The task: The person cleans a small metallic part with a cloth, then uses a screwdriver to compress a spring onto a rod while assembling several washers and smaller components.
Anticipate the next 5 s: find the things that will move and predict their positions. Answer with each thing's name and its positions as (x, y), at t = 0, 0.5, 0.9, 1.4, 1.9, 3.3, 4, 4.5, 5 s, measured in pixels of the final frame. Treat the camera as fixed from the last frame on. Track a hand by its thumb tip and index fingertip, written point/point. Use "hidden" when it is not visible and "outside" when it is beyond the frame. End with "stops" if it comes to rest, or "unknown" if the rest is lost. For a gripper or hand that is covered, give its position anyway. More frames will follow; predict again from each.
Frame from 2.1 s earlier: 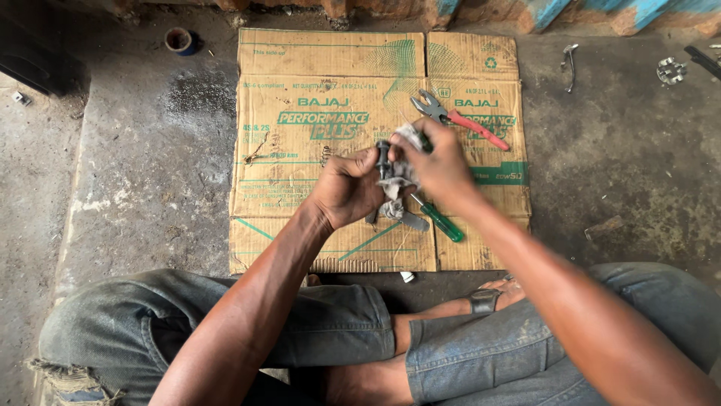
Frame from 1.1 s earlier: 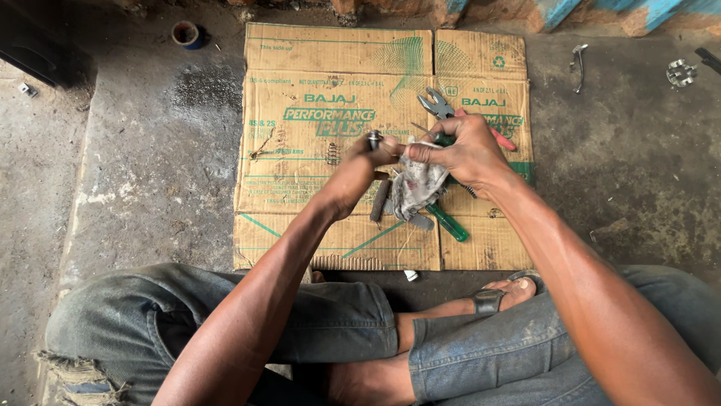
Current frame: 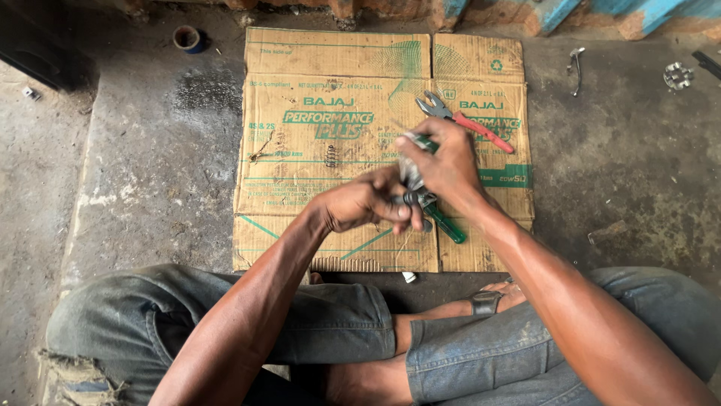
stained white cloth: (410, 171) (411, 182) (425, 179) (420, 189) (418, 194) (418, 196) (423, 198) (420, 199) (430, 199)
small green-handled screwdriver: (420, 141) (417, 143) (460, 123) (433, 145) (423, 147) (419, 154) (421, 158) (418, 157) (427, 160)
small metal plunger: (408, 200) (398, 205) (379, 157) (392, 155) (397, 158) (399, 166) (402, 170) (401, 166) (404, 183)
left hand: (409, 209)/(423, 181) (406, 214)/(428, 182) (389, 157)/(403, 149) (393, 164)/(391, 156) (399, 166)/(399, 151) (391, 173)/(379, 137) (394, 175)/(393, 144) (392, 175)/(388, 144) (403, 183)/(410, 143)
right hand: (401, 144)/(407, 143) (406, 148)/(409, 145) (438, 139)/(445, 143) (410, 152)/(417, 152) (408, 161)/(406, 146) (402, 167)/(395, 152) (404, 172)/(402, 163) (401, 169)/(399, 164) (408, 174)/(406, 173)

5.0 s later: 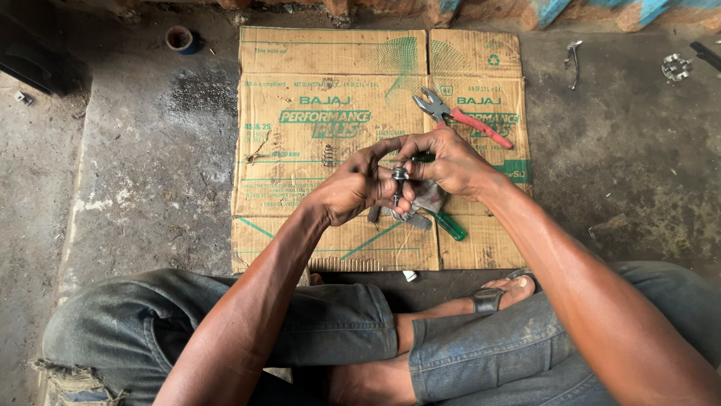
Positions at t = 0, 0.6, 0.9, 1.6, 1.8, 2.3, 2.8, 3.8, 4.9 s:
stained white cloth: (425, 196) (425, 207) (420, 206) (465, 173) (499, 160) (471, 201) (423, 196) (483, 188) (477, 197)
small green-handled screwdriver: (421, 157) (418, 167) (420, 161) (471, 117) (504, 101) (452, 158) (432, 138) hidden (497, 201)
long green-handled screwdriver: (443, 220) (443, 220) (443, 220) (443, 220) (443, 220) (443, 220) (443, 220) (443, 220) (404, 202)
small metal plunger: (399, 180) (342, 148) (324, 144) (337, 157) stops
dark metal rod with coil spring: hidden hidden hidden hidden (456, 178) (446, 167) (410, 165) (332, 160) (374, 206)
left hand: (398, 181)/(404, 141) (353, 158)/(357, 145) (324, 148)/(314, 127) (365, 186)/(374, 172) (392, 211)/(394, 197) (360, 158)/(356, 157) (389, 148)/(412, 156) (317, 124)/(331, 138) (414, 175)/(406, 178)
right hand: (402, 171)/(401, 170) (403, 187)/(420, 160) (407, 200)/(410, 170) (447, 127)/(446, 135) (488, 123)/(490, 128) (449, 180)/(461, 169) (416, 169)/(420, 150) (482, 180)/(473, 171) (420, 148)/(422, 164)

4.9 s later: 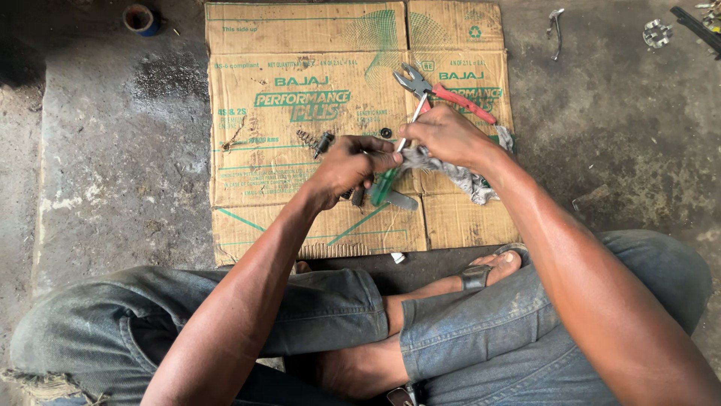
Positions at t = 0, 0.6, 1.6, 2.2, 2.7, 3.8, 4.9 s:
long green-handled screwdriver: (384, 184) (387, 216) (410, 148) (395, 161) (361, 126) (383, 141) (394, 171)
dark metal rod with coil spring: (358, 192) (399, 193) (366, 162) (367, 160) (346, 153) (299, 133) (322, 138)
thin white strip: (412, 121) (501, 76) (393, 159) (385, 162) (317, 101) hidden hidden
left hand: (398, 159)/(391, 162) (419, 208)/(416, 195) (385, 184)/(370, 164) (387, 180)/(373, 167) (333, 118)/(354, 124) (257, 112)/(268, 123) (286, 93)/(287, 124)
right hand: (404, 131)/(406, 148) (500, 62)/(492, 53) (420, 160)/(414, 159) (407, 161)/(393, 157) (380, 134)/(369, 127) (399, 139)/(395, 145) (398, 161)/(377, 175)

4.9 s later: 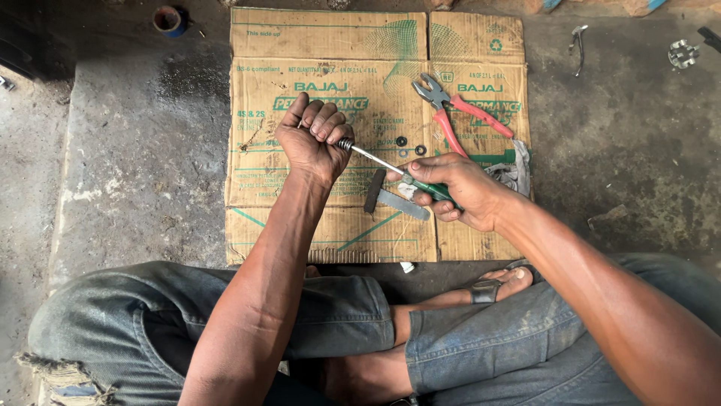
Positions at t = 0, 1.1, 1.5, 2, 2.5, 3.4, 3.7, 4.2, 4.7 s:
long green-handled screwdriver: (413, 180) (411, 176) (413, 172) (415, 166) (404, 167) (415, 170) (418, 170) (414, 182) (413, 174)
left hand: (303, 93)/(302, 125) (308, 108)/(305, 131) (310, 103)/(306, 129) (309, 106)/(306, 131) (311, 109)/(309, 135) (311, 112)/(309, 137) (316, 114)/(315, 136) (307, 103)/(309, 134) (306, 102)/(307, 130)
right hand: (413, 167)/(391, 180) (400, 185)/(396, 166) (395, 184)/(396, 152) (411, 167)/(408, 155) (404, 171)/(409, 175) (406, 173)/(413, 158) (409, 182)/(415, 167) (412, 161)/(399, 186) (425, 167)/(411, 155)

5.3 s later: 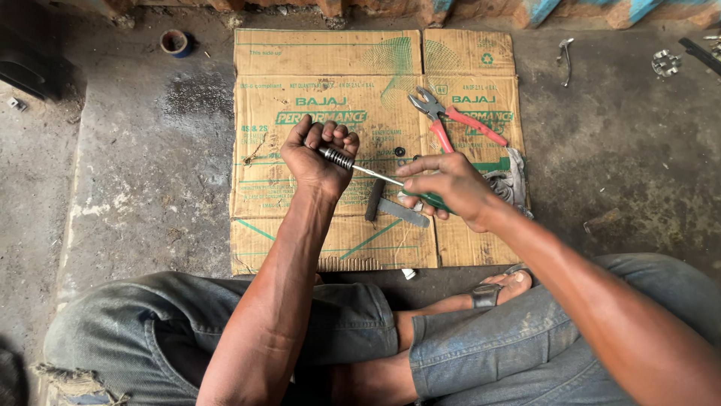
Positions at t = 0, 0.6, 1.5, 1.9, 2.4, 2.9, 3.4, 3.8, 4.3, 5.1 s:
left hand: (305, 117)/(309, 146) (303, 117)/(305, 147) (309, 123)/(310, 148) (305, 123)/(307, 144) (311, 126)/(309, 146) (317, 126)/(317, 146) (321, 128)/(319, 147) (313, 127)/(313, 147) (314, 126)/(312, 146) (306, 129)/(307, 149)
right hand: (411, 187)/(402, 174) (410, 184)/(410, 165) (401, 189)/(394, 198) (399, 196)/(395, 178) (409, 197)/(404, 177) (407, 195)/(408, 178) (408, 192)/(404, 215) (418, 180)/(403, 177) (417, 196)/(406, 187) (406, 193)/(407, 161)

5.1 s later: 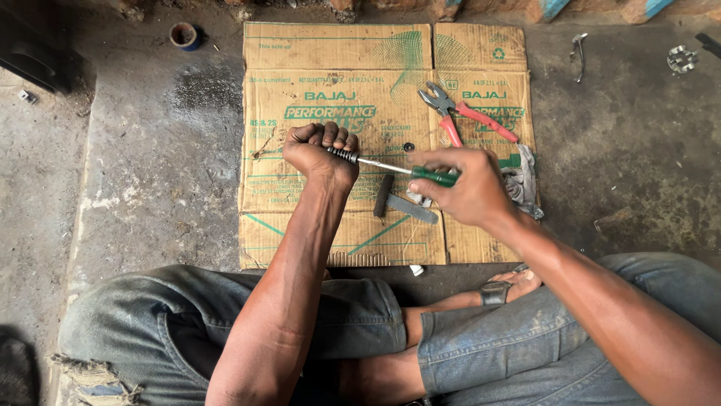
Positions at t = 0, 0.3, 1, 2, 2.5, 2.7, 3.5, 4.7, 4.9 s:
long green-handled screwdriver: (419, 173) (420, 180) (419, 176) (425, 177) (423, 175) (422, 175) (410, 188) (418, 173) (413, 179)
right hand: (413, 189)/(413, 156) (415, 186)/(415, 181) (415, 187)/(416, 156) (418, 187)/(419, 174) (415, 188)/(418, 178) (410, 188)/(416, 160) (406, 189)/(402, 198) (416, 187)/(412, 170) (406, 181)/(404, 173)

